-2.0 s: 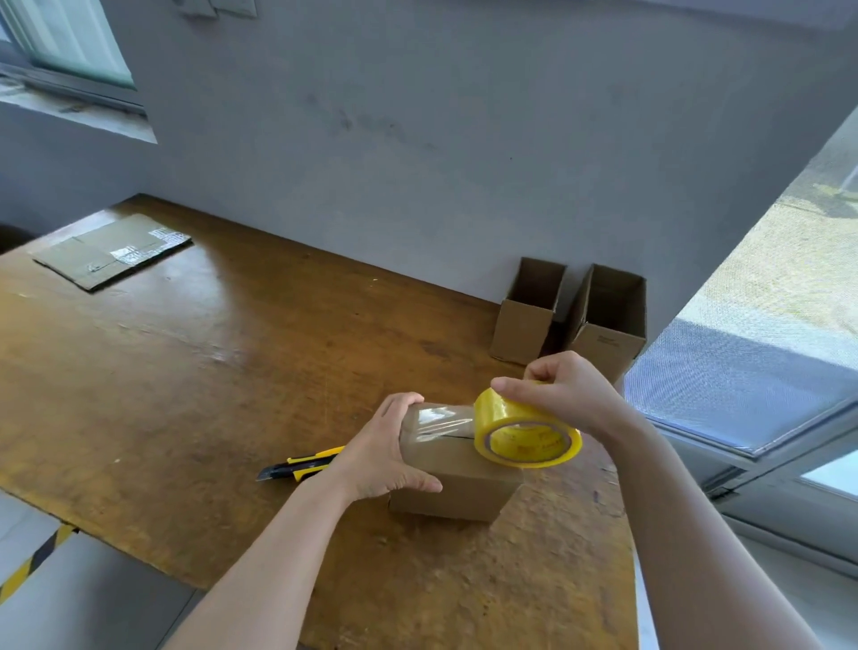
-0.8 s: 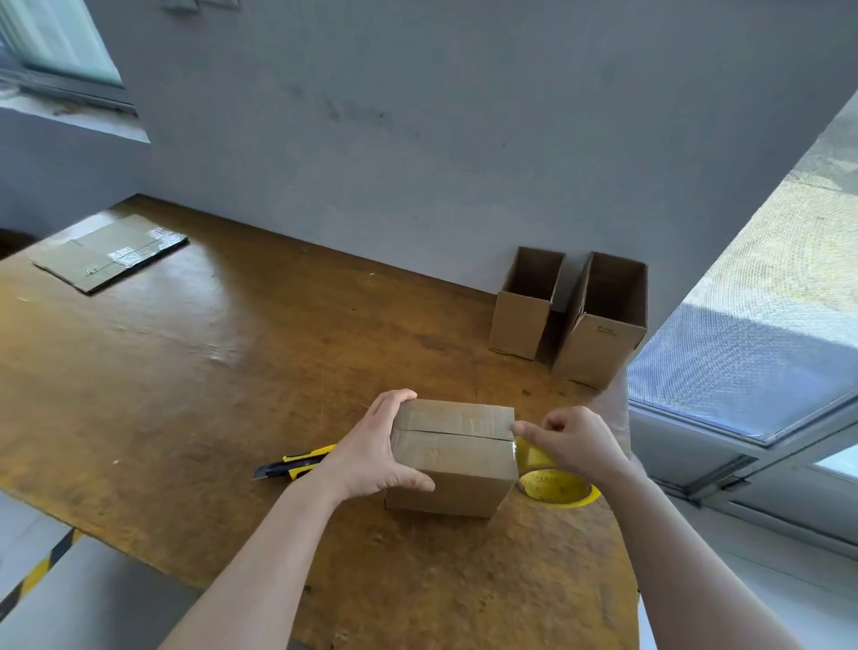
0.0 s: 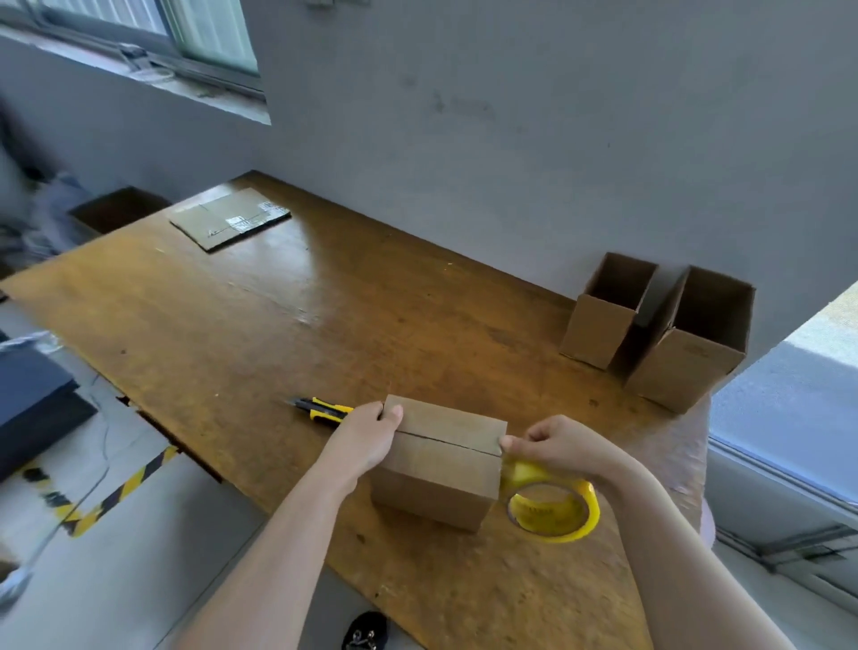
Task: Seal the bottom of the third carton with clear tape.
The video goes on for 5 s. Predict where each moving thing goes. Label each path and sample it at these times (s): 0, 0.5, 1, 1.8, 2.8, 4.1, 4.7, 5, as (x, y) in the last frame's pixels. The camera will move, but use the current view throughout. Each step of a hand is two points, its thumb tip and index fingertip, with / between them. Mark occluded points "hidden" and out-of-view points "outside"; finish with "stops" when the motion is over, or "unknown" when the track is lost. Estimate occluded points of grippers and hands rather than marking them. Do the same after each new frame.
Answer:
small closed cardboard carton: (438, 460) (382, 409) (408, 345) (408, 315) (422, 319) (405, 306) stops
yellowish roll of clear tape: (550, 503) (468, 477) (448, 435) (419, 424) (424, 417) (424, 412) stops
yellow and black utility knife: (326, 413) (326, 413) (326, 413) (326, 413) (326, 413) (319, 324) (419, 328) (424, 334)
left hand: (395, 400)/(396, 416) (368, 350)/(371, 346) (414, 337)/(409, 308) (444, 334)/(441, 299) (450, 336)/(439, 304) (335, 337)/(326, 337) (428, 352)/(434, 331) (427, 331)/(429, 313)
right hand: (495, 436)/(537, 462) (446, 407)/(483, 437) (467, 380)/(477, 416) (436, 377)/(441, 401) (407, 396)/(443, 395) (417, 394)/(461, 362) (435, 344)/(431, 304) (427, 350)/(435, 327)

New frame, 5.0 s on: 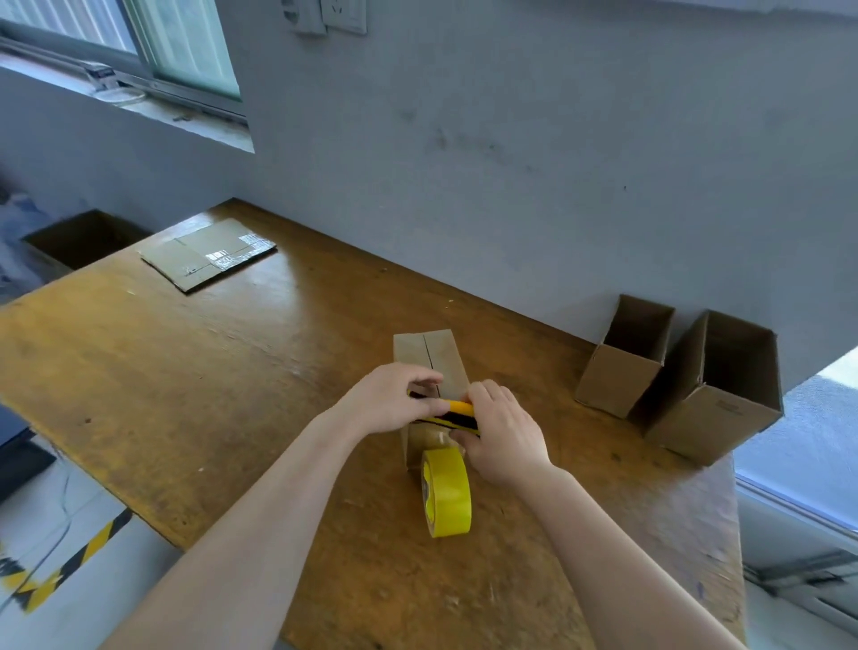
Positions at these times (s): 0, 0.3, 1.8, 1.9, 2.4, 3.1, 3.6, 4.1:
yellowish roll of clear tape: (446, 492) (446, 492) (422, 485) (422, 484) (412, 484) (410, 477) (399, 491) (389, 481)
yellow and black utility knife: (450, 413) (445, 395) (491, 436) (490, 432) (505, 517) (481, 526) stops
left hand: (449, 402)/(446, 377) (377, 387)/(378, 392) (436, 440)/(415, 430) (437, 439)/(415, 429) (432, 445)/(414, 429) (407, 422)/(415, 423) (403, 439)/(412, 448) (400, 431)/(410, 433)
right hand: (448, 423)/(456, 394) (446, 407)/(449, 375) (489, 424)/(474, 418) (492, 423)/(478, 422) (494, 511)/(494, 506) (426, 425)/(434, 378) (409, 426)/(433, 383) (439, 422)/(431, 371)

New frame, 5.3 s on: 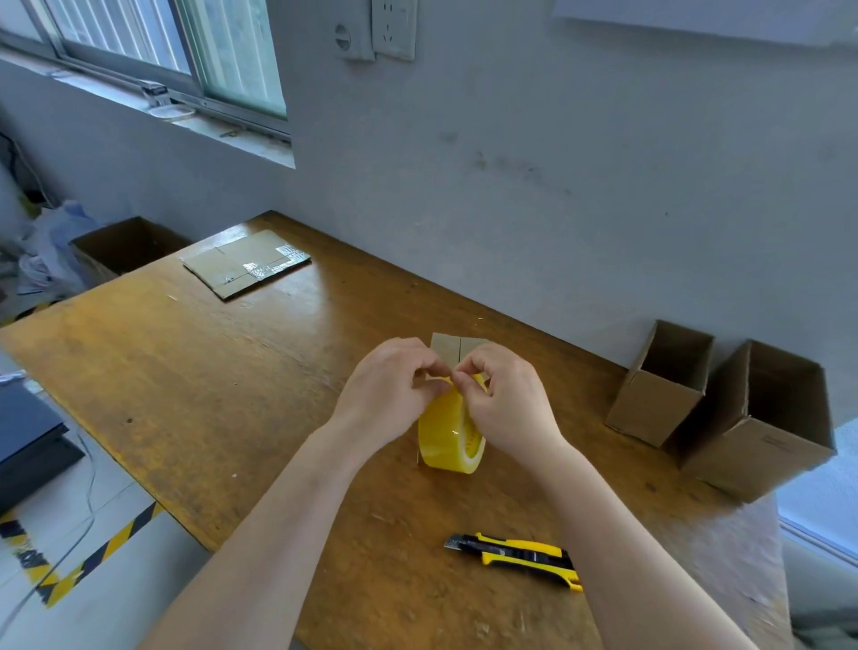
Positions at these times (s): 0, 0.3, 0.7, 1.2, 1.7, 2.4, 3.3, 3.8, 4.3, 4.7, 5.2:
small closed cardboard carton: (453, 355) (453, 355) (453, 355) (453, 355) (453, 355) (453, 355) (465, 388) (469, 387) (473, 386) (475, 388) (459, 371)
yellowish roll of clear tape: (452, 429) (467, 400) (487, 383) (517, 394) (510, 396) (508, 399) (529, 405) (536, 425) (528, 432) (523, 441) (464, 443)
left hand: (446, 377)/(448, 368) (446, 344)/(447, 352) (420, 333)/(427, 341) (399, 379)/(405, 384) (403, 401)/(405, 400) (421, 404)/(418, 416) (422, 373)/(428, 387) (426, 374)/(431, 389) (445, 376)/(435, 390) (432, 366)/(432, 389) (423, 372)/(415, 347)
right hand: (456, 370)/(455, 377) (466, 354)/(480, 328) (467, 352)/(483, 373) (481, 350)/(507, 362) (468, 356)/(499, 364) (471, 360)/(502, 373) (497, 353)/(533, 383) (508, 377)/(540, 397) (498, 385)/(516, 389) (501, 389)/(518, 393) (469, 411)/(471, 431)

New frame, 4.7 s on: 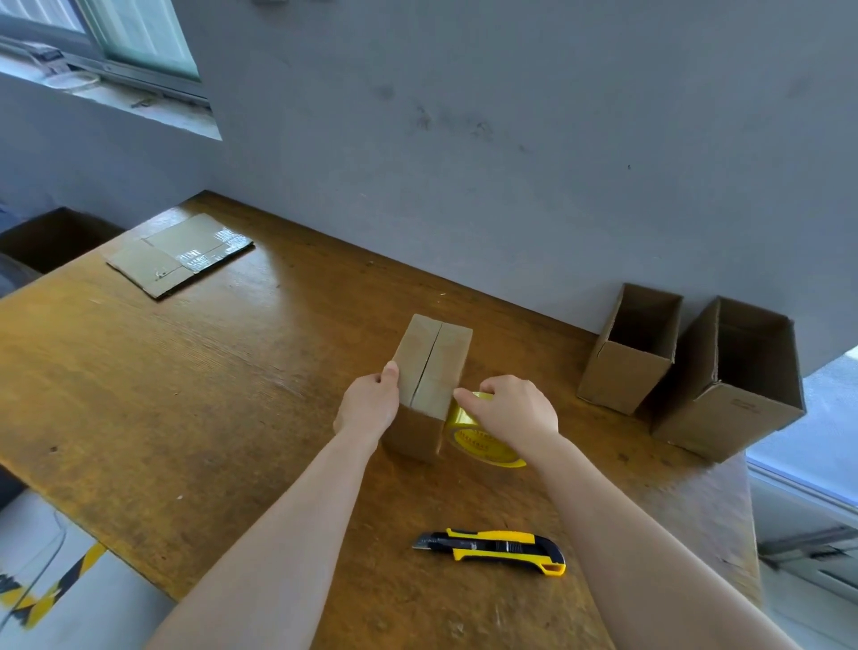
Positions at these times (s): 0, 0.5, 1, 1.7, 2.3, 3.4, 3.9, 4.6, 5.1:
small closed cardboard carton: (429, 383) (411, 366) stops
yellowish roll of clear tape: (488, 432) (423, 442) (422, 461) (403, 459) (408, 447) (379, 445) (373, 446) (367, 451) (366, 452)
yellow and black utility knife: (493, 548) (493, 548) (493, 548) (493, 548) (493, 548) (438, 422) (441, 398) (442, 474) (452, 487)
left hand: (385, 359)/(389, 381) (375, 367)/(366, 339) (385, 368)/(367, 335) (394, 394)/(377, 326) (392, 421)/(390, 416) (369, 407)/(377, 405) (368, 400)/(371, 401) (364, 408)/(369, 408) (362, 401)/(369, 406)
right hand: (460, 379)/(481, 378) (426, 407)/(430, 428) (406, 405)/(417, 428) (390, 444)/(390, 438) (402, 458)/(401, 436) (423, 417)/(426, 415) (405, 387)/(410, 384) (428, 474)/(431, 466) (377, 390)/(381, 341)

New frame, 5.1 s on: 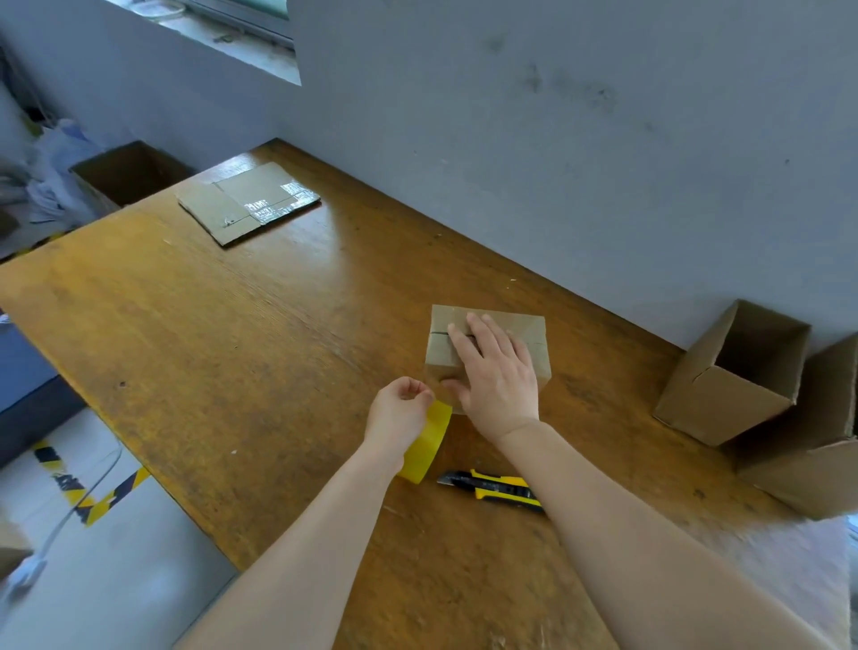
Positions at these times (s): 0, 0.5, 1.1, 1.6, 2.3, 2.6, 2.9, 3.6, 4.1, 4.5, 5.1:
small closed cardboard carton: (485, 355) (482, 354) (472, 362) (446, 389) (436, 437) (436, 437) (436, 437) (436, 437) (436, 437) (436, 437) (444, 413)
yellowish roll of clear tape: (425, 442) (417, 454) (403, 444) (371, 419) (410, 396) (441, 405) (448, 393) (501, 393) (483, 393) (497, 394) (500, 396)
left hand: (426, 387)/(433, 395) (426, 397)/(432, 407) (408, 389)/(414, 395) (384, 353)/(388, 362) (405, 336)/(413, 288) (406, 313)/(416, 322) (396, 323)/(399, 338) (380, 398)/(388, 408) (391, 420)/(397, 426) (404, 431)/(390, 435) (400, 383)/(421, 392)
right hand: (443, 379)/(454, 327) (425, 370)/(452, 339) (459, 371)/(455, 312) (429, 385)/(470, 338) (413, 333)/(410, 341) (425, 332)/(438, 292) (446, 362)/(463, 391) (448, 359)/(494, 347) (432, 371)/(482, 365) (437, 370)/(480, 359) (446, 349)/(502, 377)

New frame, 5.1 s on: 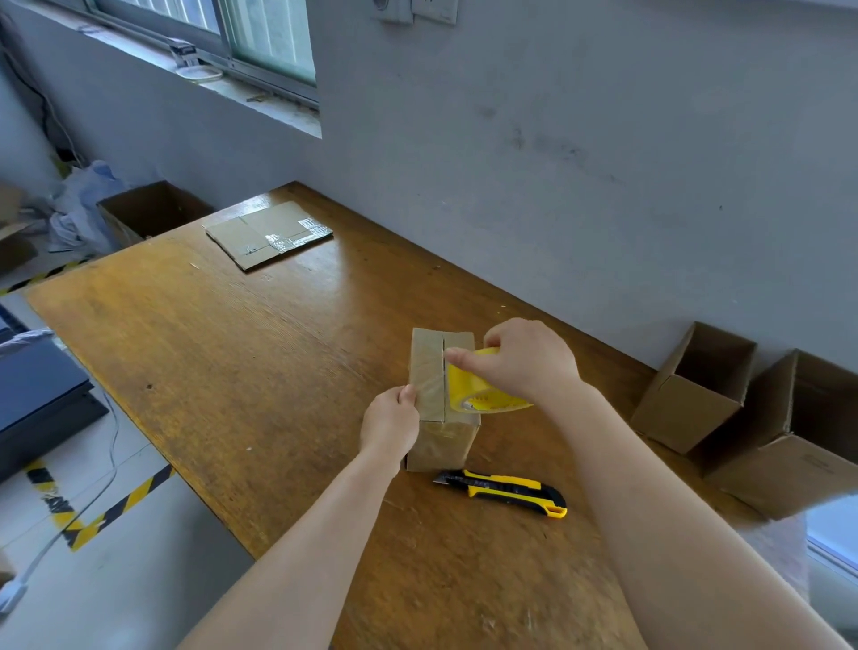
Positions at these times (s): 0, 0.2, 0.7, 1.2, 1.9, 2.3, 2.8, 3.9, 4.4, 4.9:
small closed cardboard carton: (441, 399) (450, 396) (455, 392) (463, 380) (467, 360) (467, 357) (470, 358) (457, 351) stops
yellowish roll of clear tape: (488, 385) (510, 392) (529, 424) (515, 437) (466, 442) (460, 454) (449, 443) (436, 431) (416, 425) (416, 427)
yellow and black utility knife: (504, 489) (504, 489) (504, 489) (504, 489) (504, 489) (504, 489) (504, 489) (512, 477) (484, 397) (484, 384)
left hand: (403, 381)/(420, 393) (409, 378)/(419, 382) (415, 380)/(419, 374) (432, 371)/(431, 367) (431, 355)/(418, 330) (451, 367)/(419, 327) (445, 391)/(427, 321) (435, 399)/(426, 391) (419, 389)/(414, 383) (421, 389)/(411, 383)
right hand: (444, 344)/(490, 370) (472, 342)/(510, 370) (499, 376)/(525, 393) (496, 386)/(511, 408) (461, 403)/(464, 428) (447, 396)/(456, 426) (437, 427)/(437, 426) (505, 481)/(501, 462) (477, 401)/(473, 388) (468, 375)/(458, 366)

